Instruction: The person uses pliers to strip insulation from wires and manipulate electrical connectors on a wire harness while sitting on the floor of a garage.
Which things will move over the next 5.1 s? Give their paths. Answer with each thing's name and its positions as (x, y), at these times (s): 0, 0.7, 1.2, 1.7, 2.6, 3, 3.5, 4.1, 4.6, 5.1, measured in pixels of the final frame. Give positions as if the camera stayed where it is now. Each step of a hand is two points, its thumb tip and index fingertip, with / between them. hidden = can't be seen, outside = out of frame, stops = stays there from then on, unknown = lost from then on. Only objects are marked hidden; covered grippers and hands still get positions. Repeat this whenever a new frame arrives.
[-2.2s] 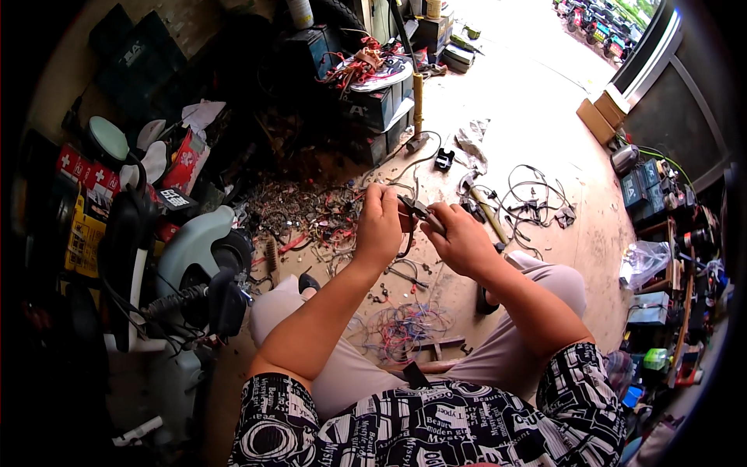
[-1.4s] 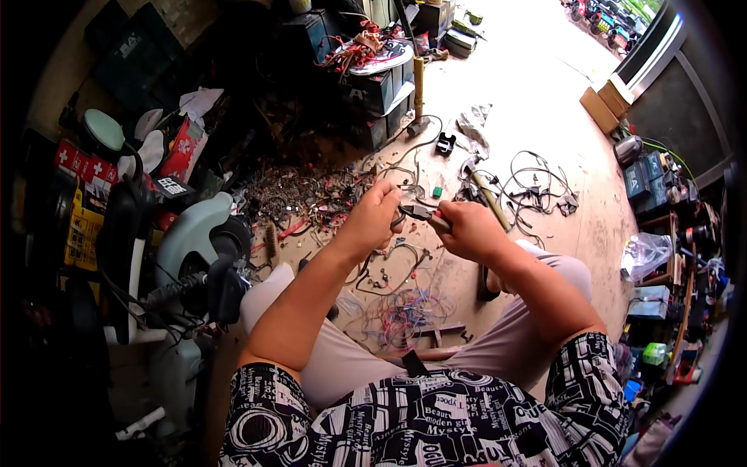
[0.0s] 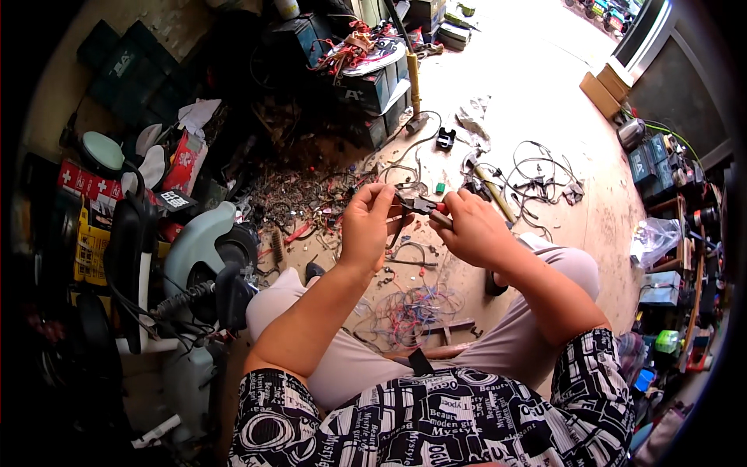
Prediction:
cutting pliers: (432, 211) (433, 205) (429, 204) (427, 207) (429, 214) (435, 231) (439, 214) (474, 177) (465, 177) (455, 177)
long black sheathed cable: (400, 225) (406, 218) (409, 222) (413, 226) (400, 219) (397, 235) (389, 239) (433, 201) (431, 197) (420, 190)
left hand: (385, 187)/(391, 190) (385, 185)/(390, 187) (384, 187)/(387, 189) (387, 190)/(390, 192) (387, 191)/(393, 200) (407, 212)/(409, 222) (385, 176)/(395, 183) (430, 211)/(435, 216) (421, 208)/(426, 208) (409, 193)/(407, 185)
right hand: (438, 219)/(452, 209) (433, 218)/(449, 203) (430, 219)/(448, 203) (427, 220)/(447, 211) (426, 224)/(445, 226) (441, 237)/(451, 229) (438, 227)/(439, 213) (456, 180)/(460, 195) (449, 187)/(444, 197) (438, 183)/(431, 189)

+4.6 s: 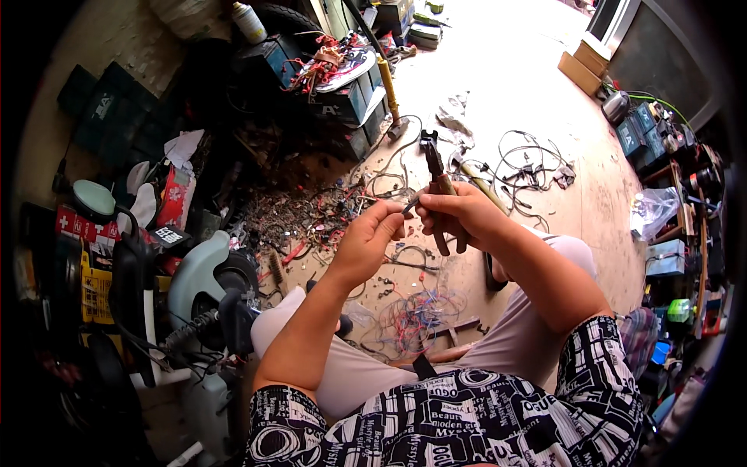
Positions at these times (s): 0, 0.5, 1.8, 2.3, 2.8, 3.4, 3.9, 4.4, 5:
cutting pliers: (440, 182) (428, 184) (411, 186) (412, 195) (416, 176) (421, 172) (413, 178) (412, 177) (422, 174)
long black sheathed cable: (409, 207) (395, 202) (386, 228) (396, 219) (397, 218) (410, 202) (391, 191) (389, 189) (399, 193)
left hand: (400, 218)/(406, 217) (385, 205)/(382, 198) (389, 208)/(401, 217) (386, 200)/(402, 207) (395, 196)/(395, 217) (412, 203)/(409, 222) (385, 187)/(384, 211) (386, 186)/(387, 182) (384, 174)/(398, 181)
right hand: (424, 195)/(422, 205) (411, 193)/(405, 199) (396, 195)/(395, 200) (398, 201)/(413, 203) (397, 182)/(404, 192) (400, 170)/(404, 179) (392, 173)/(396, 190) (393, 166)/(392, 182) (401, 172)/(403, 196)

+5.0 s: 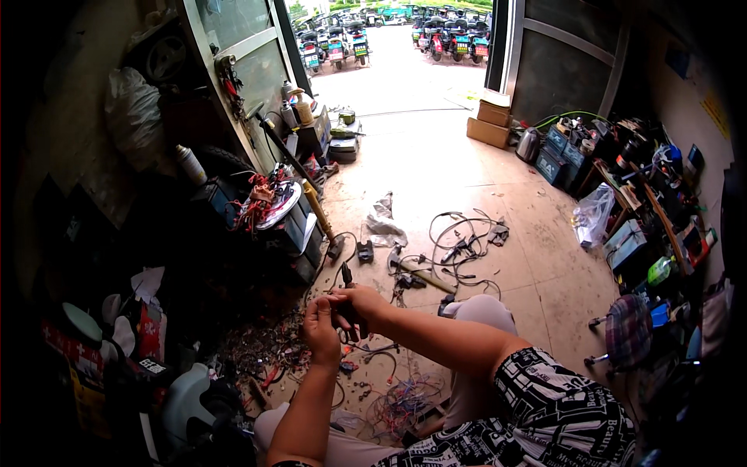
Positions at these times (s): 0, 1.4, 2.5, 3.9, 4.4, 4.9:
cutting pliers: (350, 291) (379, 274) (453, 200) (397, 251) (360, 302) (368, 282)
long black sheathed cable: (336, 311) hidden (409, 281) (365, 307) (386, 363) (350, 350)
left hand: (320, 299)/(333, 302) (376, 338)/(375, 331) (375, 377)/(378, 385) (328, 318)/(342, 323) (271, 309)/(298, 300) (346, 312)/(357, 319)
right hand: (333, 294)/(340, 313) (364, 279)/(359, 284) (451, 202)/(452, 206) (384, 263)/(387, 266) (344, 312)/(344, 318) (353, 288)/(355, 295)

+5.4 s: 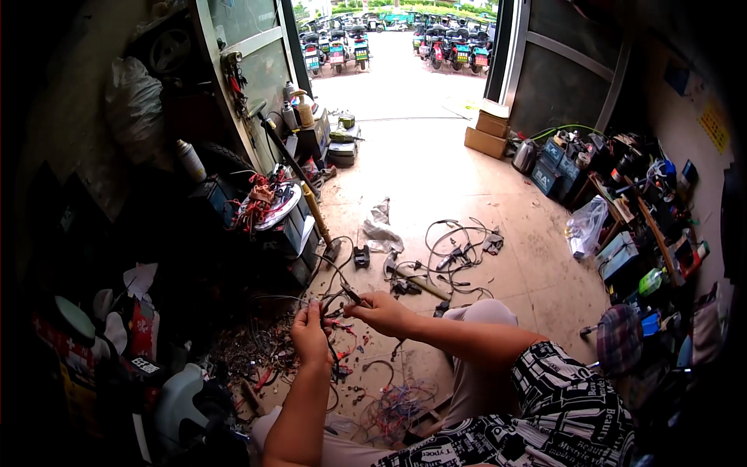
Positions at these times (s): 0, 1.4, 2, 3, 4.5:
cutting pliers: (360, 302) (360, 289) (452, 221) (426, 231) (373, 274)
long black sheathed cable: (328, 333) (351, 305) (398, 314) (370, 311) (352, 311)
bundle of thin colored inner wires: hidden hidden (381, 360) hidden (330, 343)
left hand: (311, 303)/(320, 306) (312, 296)/(328, 316) (325, 350)/(334, 382) (235, 354)/(232, 329) (293, 312)/(324, 317)
right hand: (348, 307)/(356, 318) (354, 274)/(353, 278) (447, 212)/(446, 221) (421, 209)/(424, 217) (359, 263)/(356, 277)

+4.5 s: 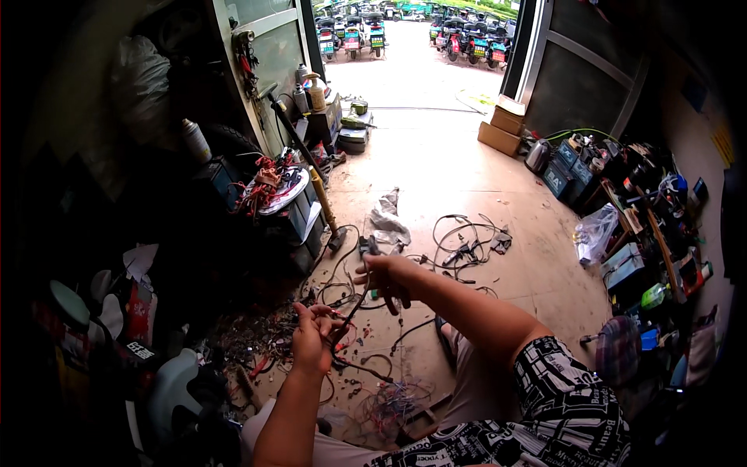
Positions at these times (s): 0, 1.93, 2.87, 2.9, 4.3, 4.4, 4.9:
cutting pliers: (381, 269) (440, 237) (523, 180) (515, 180) (357, 355) (358, 353) (364, 374)
long black sheathed cable: (356, 306) (420, 278) (501, 208) (489, 201) (485, 313) stops
bundle of thin colored inner wires: (331, 339) hidden (257, 342) (254, 344) (286, 328) (284, 328) (285, 342)
left hand: (294, 304)/(326, 311) (406, 354)/(404, 338) (259, 347)/(273, 367) (259, 345)/(272, 363) (221, 295)/(231, 307) (215, 295)/(226, 306) (214, 298)/(229, 304)
right hand: (366, 256)/(362, 271) (444, 219)/(440, 224) (520, 158)/(515, 163) (517, 158)/(512, 163) (347, 365)/(344, 374) (346, 354)/(341, 365) (351, 379)/(349, 386)

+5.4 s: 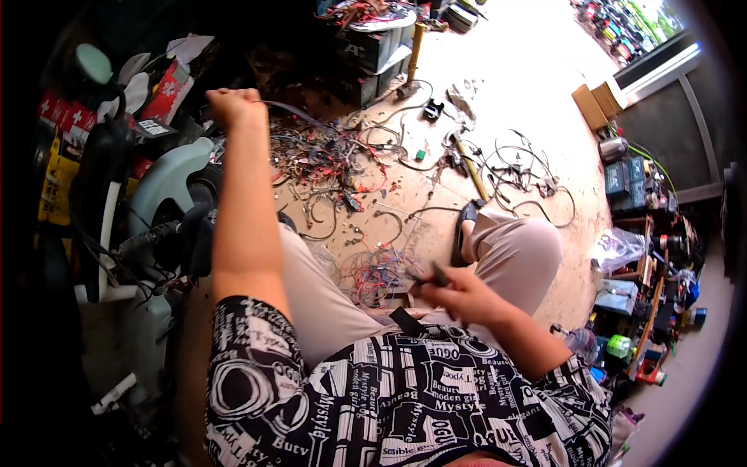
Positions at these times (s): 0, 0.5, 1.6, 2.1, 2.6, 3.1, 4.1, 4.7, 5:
cutting pliers: (445, 283) (487, 180) (511, 154) (495, 172) (539, 168) (472, 207) (450, 182) stops
bundle of thin colored inner wires: (286, 109) (309, 120) (402, 274) (391, 272) stops
short black insulation sleeve: (418, 283) (490, 176) hidden hidden hidden hidden hidden hidden hidden
short thin wire with terminal: hidden hidden hidden hidden (389, 217) (393, 212) (426, 143) stops
left hand: (216, 85)/(226, 93) (286, 70)/(294, 79) (404, 293)/(393, 285) (389, 262)/(383, 263) (396, 227)/(393, 220) (404, 219)/(398, 215) (430, 152)/(429, 153) stops
right hand: (426, 286)/(417, 286) (486, 185)/(485, 180) (518, 131)/(493, 130) (500, 170)/(483, 170) (549, 165)/(528, 166) (475, 222)/(457, 195) (450, 197)/(433, 188) stops

